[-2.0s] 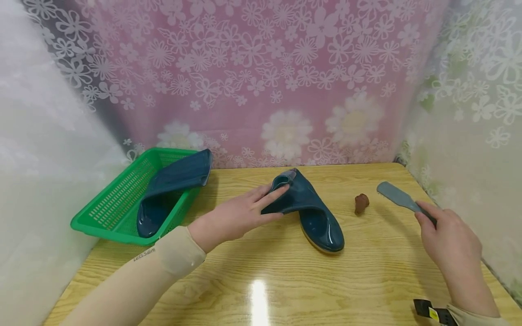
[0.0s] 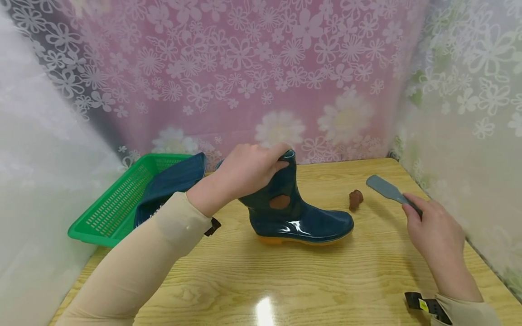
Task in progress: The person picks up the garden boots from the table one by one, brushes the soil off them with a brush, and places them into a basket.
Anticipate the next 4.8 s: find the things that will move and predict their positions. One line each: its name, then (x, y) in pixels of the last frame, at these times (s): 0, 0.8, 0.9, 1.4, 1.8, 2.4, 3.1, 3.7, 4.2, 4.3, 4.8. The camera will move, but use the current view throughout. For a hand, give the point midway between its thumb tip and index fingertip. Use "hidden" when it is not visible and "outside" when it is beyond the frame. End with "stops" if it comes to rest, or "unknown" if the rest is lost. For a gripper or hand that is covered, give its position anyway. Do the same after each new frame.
dark blue rubber boot: (284, 207) (265, 196) (264, 197) (260, 195) (256, 190) (259, 188) (260, 191) stops
gray-blue brush: (395, 194) (392, 195) (392, 195) (390, 196) (391, 195) (389, 197) (383, 194) (355, 177) (320, 166) (315, 165) (296, 176)
flat brown soil patch: (280, 202) (269, 188) (268, 188) (263, 186) (260, 180) (273, 180) (272, 180) (267, 180) stops
left hand: (293, 161) (278, 149) (275, 153) (261, 153) (258, 142) (259, 147) (255, 153) (250, 153) stops
right hand: (409, 201) (406, 202) (406, 202) (403, 203) (404, 203) (401, 203) (396, 201) (367, 181) (332, 168) (327, 167) (309, 178)

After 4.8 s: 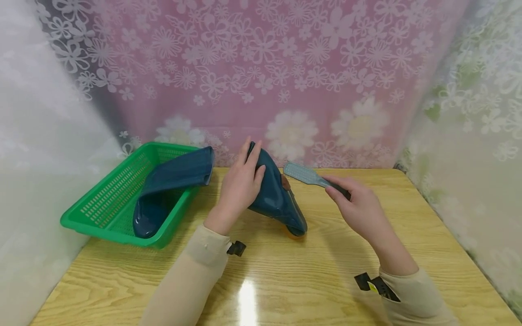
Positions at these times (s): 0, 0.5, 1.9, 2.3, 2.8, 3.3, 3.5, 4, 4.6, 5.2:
gray-blue brush: (316, 179) (311, 187) (315, 187) (320, 186) (325, 179) (316, 189) (317, 190) (317, 188) (317, 181) (320, 179)
right hand: (330, 182) (323, 192) (326, 192) (331, 190) (337, 183) (329, 196) (330, 199) (332, 196) (333, 191) (332, 191)

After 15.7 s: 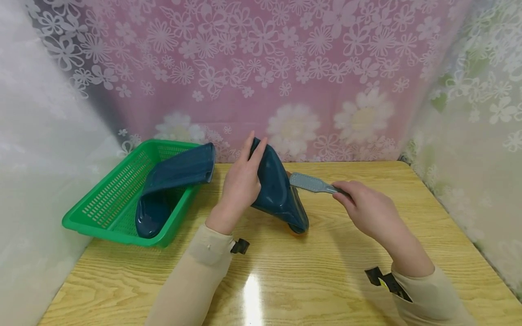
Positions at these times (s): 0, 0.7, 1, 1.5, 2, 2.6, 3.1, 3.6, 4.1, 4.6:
gray-blue brush: (321, 186) (321, 178) (321, 184) (321, 181) (323, 183) (313, 176) (324, 180) (314, 181) (321, 171) (322, 178)
right hand: (336, 193) (336, 185) (335, 190) (337, 186) (339, 188) (328, 182) (339, 183) (328, 186) (334, 180) (336, 183)

